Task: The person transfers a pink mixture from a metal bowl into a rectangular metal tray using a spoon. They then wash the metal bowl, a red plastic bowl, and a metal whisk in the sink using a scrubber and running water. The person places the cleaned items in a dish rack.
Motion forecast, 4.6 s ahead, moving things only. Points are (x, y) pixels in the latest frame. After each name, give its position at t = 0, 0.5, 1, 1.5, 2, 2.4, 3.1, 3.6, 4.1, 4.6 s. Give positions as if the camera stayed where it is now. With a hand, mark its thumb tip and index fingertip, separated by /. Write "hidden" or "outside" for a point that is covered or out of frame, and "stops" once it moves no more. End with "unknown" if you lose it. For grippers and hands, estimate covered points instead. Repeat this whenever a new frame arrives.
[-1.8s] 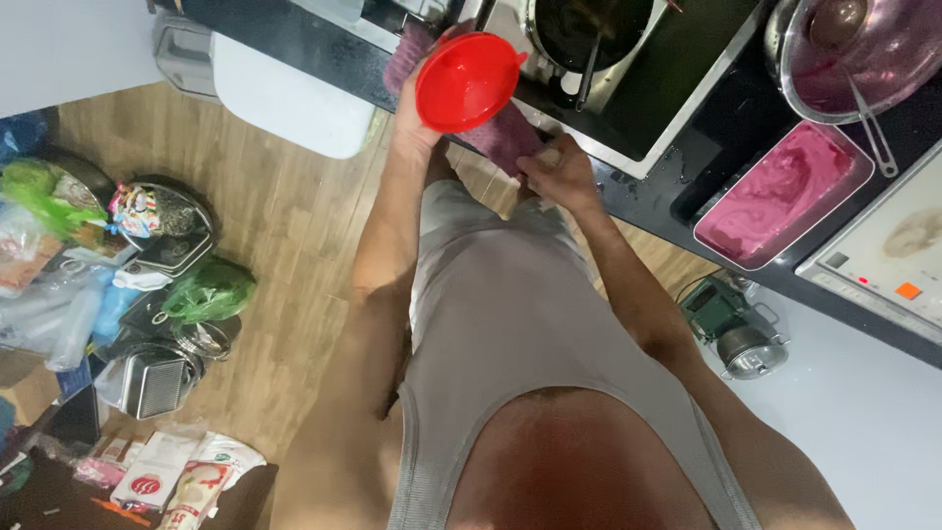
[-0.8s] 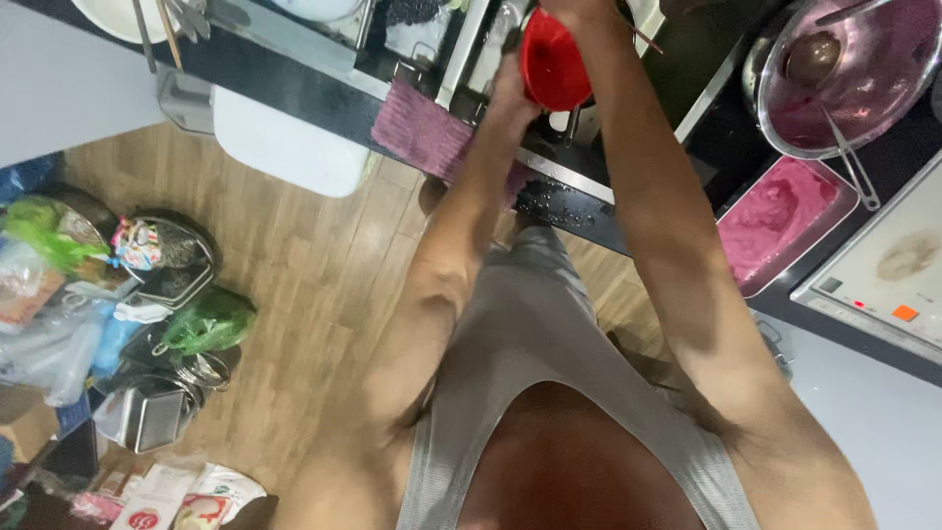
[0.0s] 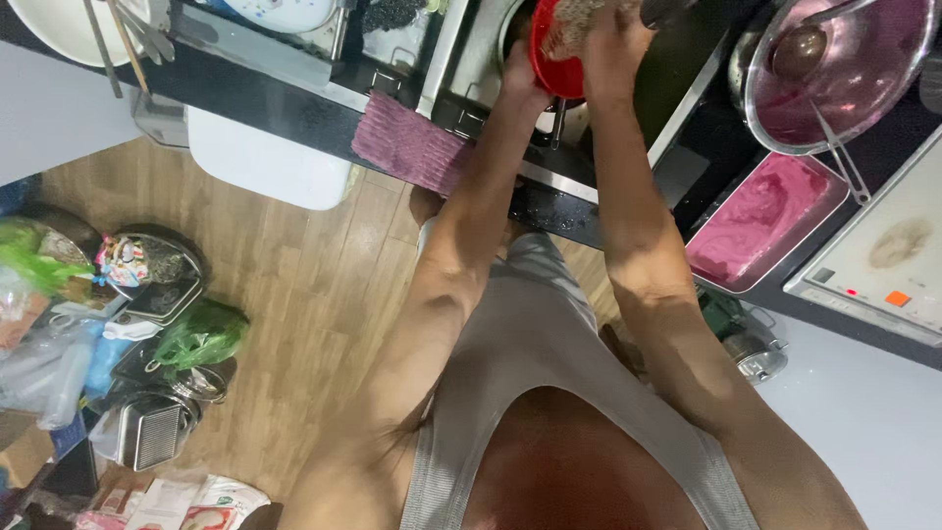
red plastic funnel: (559, 50) (557, 47) (585, 42) (558, 36) (564, 32) (572, 33) (582, 38) (555, 64) (550, 57) (562, 30)
beige mesh scrubber: (571, 25) (566, 30) (562, 33) (559, 35) (555, 38) (573, 55) (599, 77) (575, 20) (577, 20) (643, 63)
left hand: (532, 32)/(555, 22) (538, 23)/(554, 14) (557, 13)/outside (533, 18)/(541, 12) (528, 9)/(557, 8) (533, 17)/(549, 14) (553, 16)/(559, 1) (562, 49)/(559, 4) (554, 52)/(552, 14) (536, 4)/outside
right hand: outside (566, 25)/(567, 7) (581, 33)/(584, 12) (557, 68)/(544, 39) (554, 59)/(552, 30) (555, 46)/(550, 31) (616, 37)/(614, 27) (582, 38)/(587, 14) (585, 31)/(580, 6) (673, 49)/(660, 27)

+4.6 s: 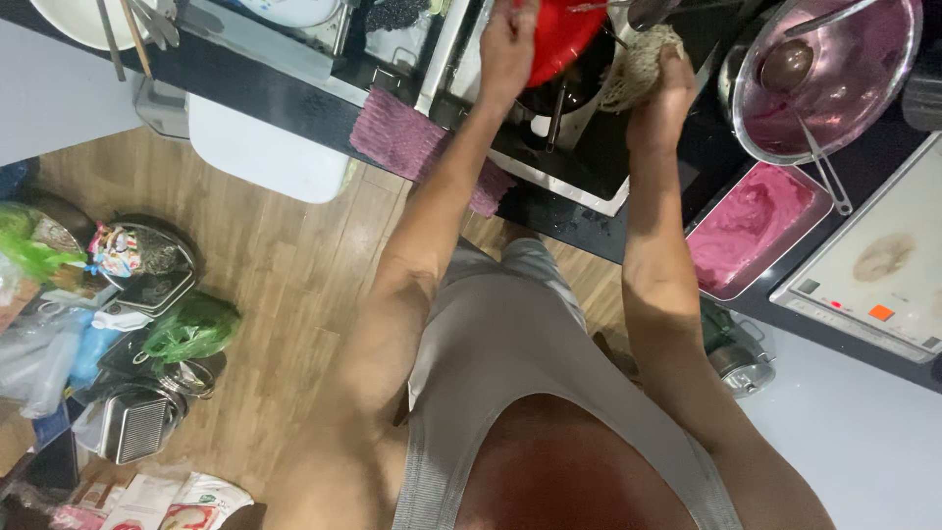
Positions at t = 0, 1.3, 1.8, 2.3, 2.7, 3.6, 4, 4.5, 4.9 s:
red plastic funnel: (559, 32) (583, 28) (569, 40) (578, 39) (606, 45) (574, 33) (602, 38) (597, 56) (621, 44)
beige mesh scrubber: (636, 66) (581, 109) (570, 118) (582, 118) (629, 110) (578, 118) (593, 122) (590, 135) (607, 126)
left hand: (534, 5)/outside outside unknown
right hand: (665, 54)/(653, 33) (613, 38)/(602, 36) (600, 57)/(587, 52) (613, 53)/(603, 38) (661, 38)/(659, 34) (606, 42)/(591, 41) (615, 69)/(610, 68) (608, 87)/(629, 81) (627, 81)/(654, 56)

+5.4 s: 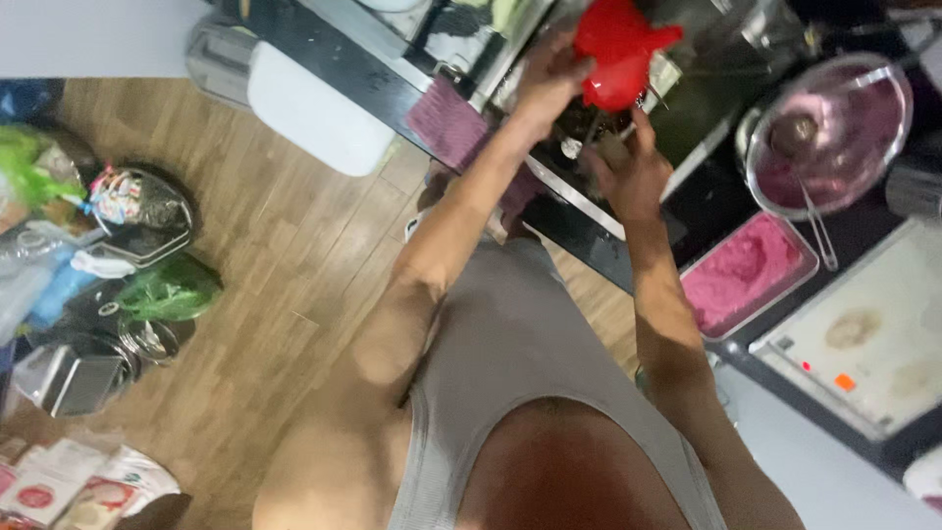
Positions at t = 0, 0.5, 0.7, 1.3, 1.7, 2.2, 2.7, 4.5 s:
red plastic funnel: (618, 52) (559, 19) (399, 27) (335, 26) stops
beige mesh scrubber: (612, 152) (601, 172) (601, 169) (612, 170) (619, 169) (632, 201) (586, 170) (653, 96)
metal whisk: (595, 130) (595, 130) (595, 130) (595, 130) (595, 130) (595, 130) (595, 130) (648, 110)
left hand: (593, 67)/(589, 40) (497, 58)/(488, 23) (374, 68)/(364, 39) (318, 63)/(296, 52) (325, 81)/(291, 75) (494, 146)/(493, 116) (562, 157)/(575, 137) (601, 148)/(608, 138)
right hand: (586, 151)/(632, 109) (588, 156)/(618, 134) (590, 151)/(619, 131) (625, 147)/(628, 148) (661, 155)/(642, 161) (663, 175)/(657, 186) (580, 151)/(592, 164) (689, 63)/(675, 69)

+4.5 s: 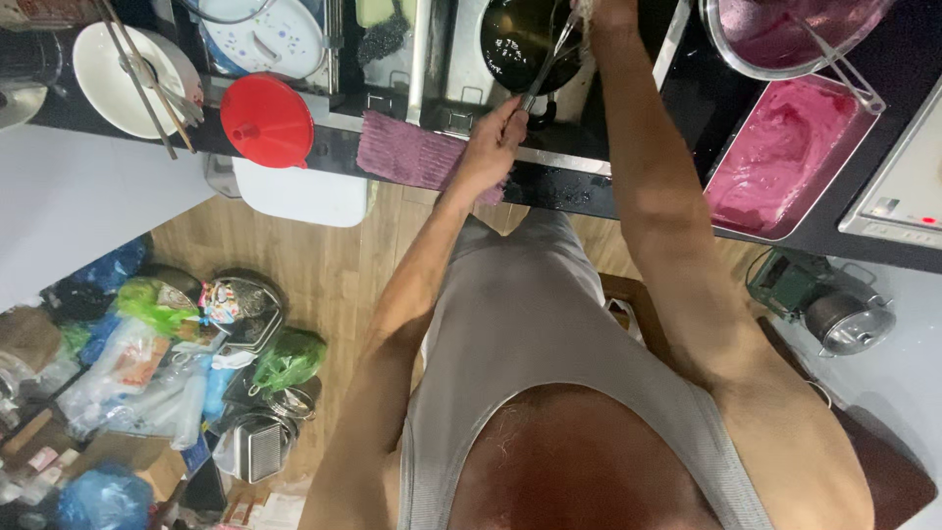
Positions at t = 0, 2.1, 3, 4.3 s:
beige mesh scrubber: (583, 18) (515, 25) (546, 68) (547, 85)
metal whisk: (553, 53) outside (549, 56) (544, 68)
left hand: (524, 115)/(530, 99) outside (538, 13)/outside outside
right hand: outside outside (532, 71)/(531, 56) (538, 97)/(539, 73)

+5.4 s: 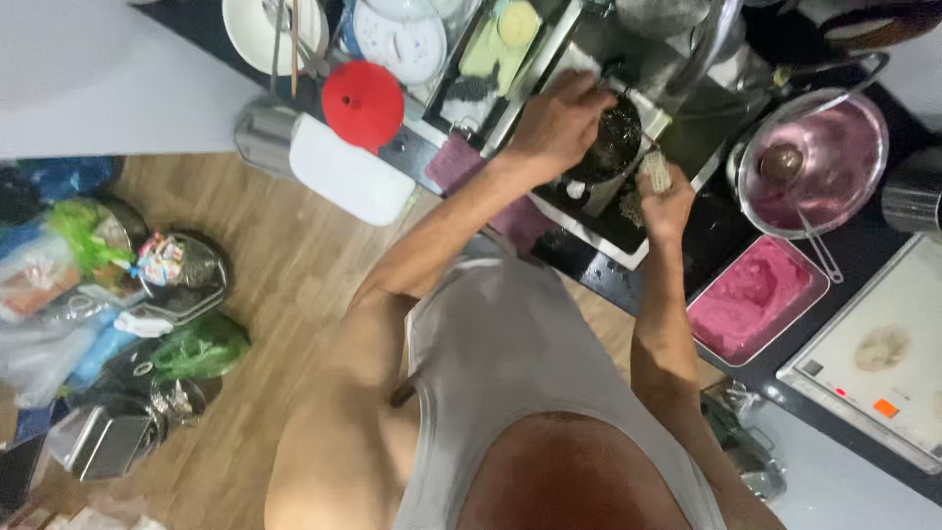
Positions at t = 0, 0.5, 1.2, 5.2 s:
beige mesh scrubber: (651, 180) (625, 180) (655, 162) (658, 210)
metal whisk: (626, 124) (615, 132) (643, 149) (661, 159)
left hand: (594, 111)/(612, 88) (547, 103)/(551, 91) (531, 131)/(521, 94) unknown
right hand: (642, 173)/(651, 162) (644, 158)/(649, 134) (658, 145)/(670, 145) (677, 179)/(674, 176)

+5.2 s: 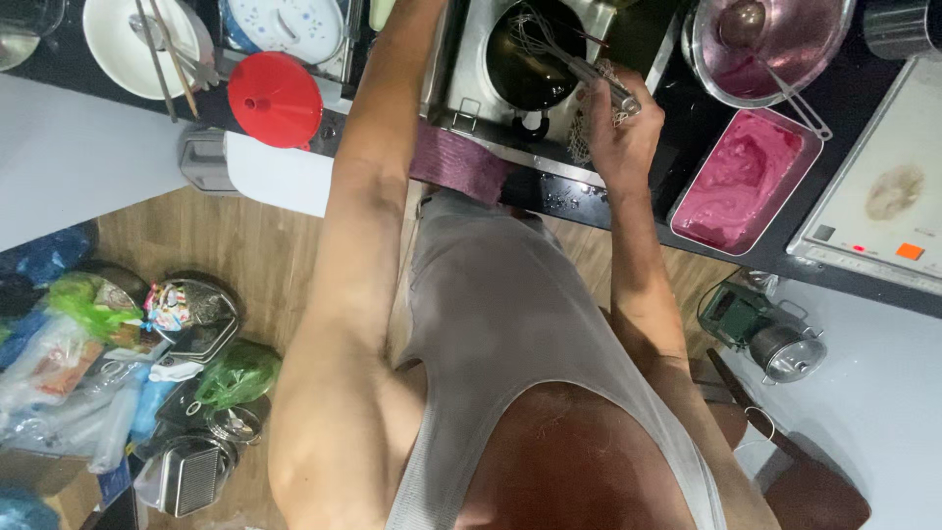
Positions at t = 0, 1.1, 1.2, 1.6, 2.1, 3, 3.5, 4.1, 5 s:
beige mesh scrubber: (587, 121) (602, 119) (601, 117) (608, 94) (623, 82) (615, 80) (611, 84) (614, 85) (617, 78)
metal whisk: (574, 62) (592, 55) (593, 53) (573, 52) (581, 37) (584, 26) (586, 23) (592, 13) (589, 26)
right hand: (597, 80)/(594, 76) (611, 66)/(614, 55) (609, 64)/(612, 51) (590, 67)/(600, 51) (601, 46)/(608, 33) (606, 33)/(614, 24) (614, 26)/(618, 24) (618, 22)/(624, 9) (639, 8)/(644, 12)

